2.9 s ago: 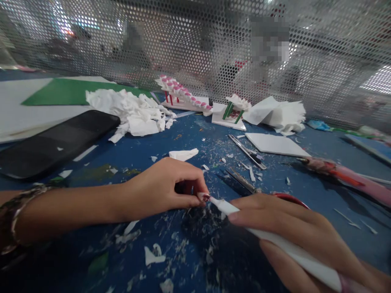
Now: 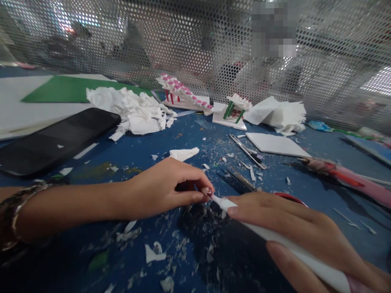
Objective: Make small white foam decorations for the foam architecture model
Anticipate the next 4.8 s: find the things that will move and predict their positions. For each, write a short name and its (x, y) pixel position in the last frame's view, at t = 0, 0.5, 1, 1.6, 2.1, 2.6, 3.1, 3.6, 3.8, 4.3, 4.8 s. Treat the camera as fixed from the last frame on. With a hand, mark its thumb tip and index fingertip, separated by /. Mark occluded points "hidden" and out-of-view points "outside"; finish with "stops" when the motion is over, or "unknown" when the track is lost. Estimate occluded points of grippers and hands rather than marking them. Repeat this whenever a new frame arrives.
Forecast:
white marker pen: (283, 242) (284, 242) (282, 243) (285, 248) (281, 250) (275, 254) (277, 257) (282, 254) (278, 253) stops
left hand: (206, 197)/(211, 198) (206, 199)/(209, 199) (205, 200)/(210, 201) (207, 203)/(202, 202) (204, 201)/(199, 200) stops
right hand: (269, 239)/(231, 220) (271, 236)/(232, 218) (274, 233)/(237, 221) (270, 242)/(234, 224) (264, 245)/(231, 226) (262, 237)/(229, 227) (263, 246)/(231, 235) (260, 242)/(231, 226) (261, 241)/(230, 226) (263, 237)/(229, 227) (270, 234)/(232, 224)

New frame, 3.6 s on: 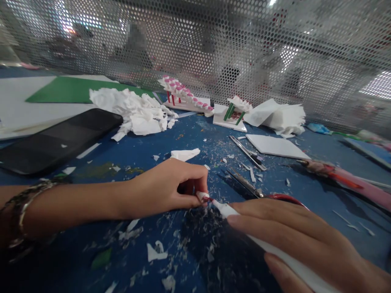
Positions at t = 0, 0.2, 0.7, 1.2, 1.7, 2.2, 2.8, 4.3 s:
white marker pen: (281, 253) (277, 252) (276, 252) (278, 251) (286, 252) (295, 252) (297, 257) (293, 263)
small white foam piece with red marks: (203, 197) (203, 197) (203, 197) (204, 197) (206, 196) (208, 197) (212, 197) (206, 204)
left hand: (206, 201)/(199, 201) (205, 202)/(196, 201) (207, 200)/(198, 201) (207, 204)/(199, 201) (208, 203)/(202, 201) (207, 206)/(204, 207) (208, 203)/(213, 209) (206, 211)/(209, 209)
right hand: (260, 241)/(231, 225) (261, 241)/(231, 226) (263, 237)/(230, 226) (270, 234)/(233, 224) (272, 243)/(237, 227) (277, 245)/(243, 227) (277, 251)/(243, 227) (276, 253)/(239, 240)

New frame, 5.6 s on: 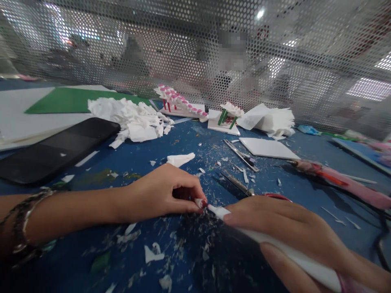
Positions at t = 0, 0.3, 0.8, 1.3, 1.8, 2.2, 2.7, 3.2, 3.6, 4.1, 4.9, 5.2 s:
white marker pen: (279, 245) (279, 244) (280, 245) (281, 249) (291, 249) (284, 244) (279, 246) (287, 239) (288, 236) (285, 240) (290, 246) (290, 250)
small white foam piece with red marks: (201, 203) (201, 203) (201, 202) (205, 199) (206, 201) (207, 197) (205, 200) (203, 196) (204, 192) (206, 193) stops
left hand: (200, 209)/(200, 210) (201, 209)/(200, 209) (202, 209)/(201, 209) (203, 205)/(206, 213) (203, 204)/(204, 217) (203, 200)/(207, 215) (212, 208)/(208, 206) (203, 202)/(212, 202) (204, 200)/(210, 196) (206, 198)/(211, 203) (207, 198)/(211, 211) (207, 198)/(211, 209)
right hand: (263, 238)/(232, 225) (264, 242)/(229, 229) (265, 239)/(228, 228) (265, 241)/(230, 228) (276, 238)/(238, 231) (274, 235)/(236, 226) (261, 233)/(230, 221) (273, 226)/(239, 215) (269, 231)/(238, 212) (269, 238)/(235, 221) (277, 237)/(237, 225) (274, 238)/(237, 225)

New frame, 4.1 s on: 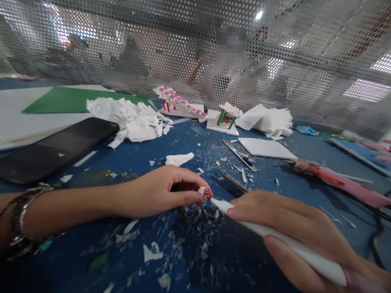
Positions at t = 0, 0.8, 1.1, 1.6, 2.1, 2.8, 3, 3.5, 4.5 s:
white marker pen: (282, 238) (286, 243) (285, 248) (293, 217) (276, 137) (247, 141) stops
small white foam piece with red marks: (205, 193) (206, 195) (206, 195) (205, 193) (206, 223) (210, 234) (206, 232) (205, 231) (207, 221)
foam model with green pillars: (224, 119) (224, 119) (224, 119) (224, 119) (224, 119) (227, 113) (227, 113) (210, 124) (207, 139)
left hand: (205, 197)/(209, 202) (206, 197)/(210, 211) (205, 197)/(210, 208) (205, 196)/(209, 198) (192, 225)/(210, 220) (207, 256)/(216, 237) (203, 245)/(209, 234) (196, 237)/(208, 237) (202, 230)/(212, 227)
right hand: (266, 236)/(233, 220) (274, 235)/(234, 224) (271, 236)/(235, 224) (283, 215)/(253, 199) (279, 135)/(266, 138) (228, 114)/(230, 106) (228, 112)/(229, 105) (218, 113)/(208, 120) (341, 119)/(333, 131)

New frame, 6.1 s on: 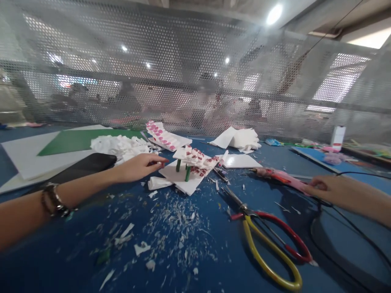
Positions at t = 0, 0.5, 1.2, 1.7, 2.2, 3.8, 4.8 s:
small white foam piece with red marks: hidden (170, 179) (181, 188) (184, 189) (185, 190) (168, 167) (168, 164)
foam model with green pillars: (189, 168) (189, 168) (189, 168) (189, 168) (189, 168) (189, 168) (199, 175)
pink hot glue gun: (286, 179) (282, 166) (246, 162) (237, 163) (237, 163) (274, 186) (254, 185)
left hand: (165, 164)/(169, 164) (172, 180)/(174, 179) (183, 188)/(184, 185) (184, 188)/(185, 186) (185, 189)/(185, 185) (169, 170)/(169, 166) (168, 166)/(167, 163)
right hand: (295, 185)/(310, 196) (295, 173)/(297, 177) (246, 179)/(255, 173) (237, 184)/(245, 170) (240, 182)/(243, 169) (278, 191)/(287, 198) (216, 172)/(201, 155)

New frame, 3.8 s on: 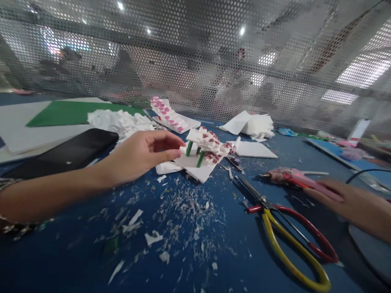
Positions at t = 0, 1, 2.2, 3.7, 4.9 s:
foam model with green pillars: (202, 152) (214, 161) (220, 166) stops
left hand: (184, 154)/(184, 149) (182, 149)/(180, 145) (207, 166)/(207, 165) (206, 166)/(210, 170) (196, 167)/(208, 169)
right hand: (305, 185)/(312, 193) (236, 159)/(219, 139) (238, 166)/(231, 155) (237, 169)/(230, 155) (240, 171)/(230, 157)

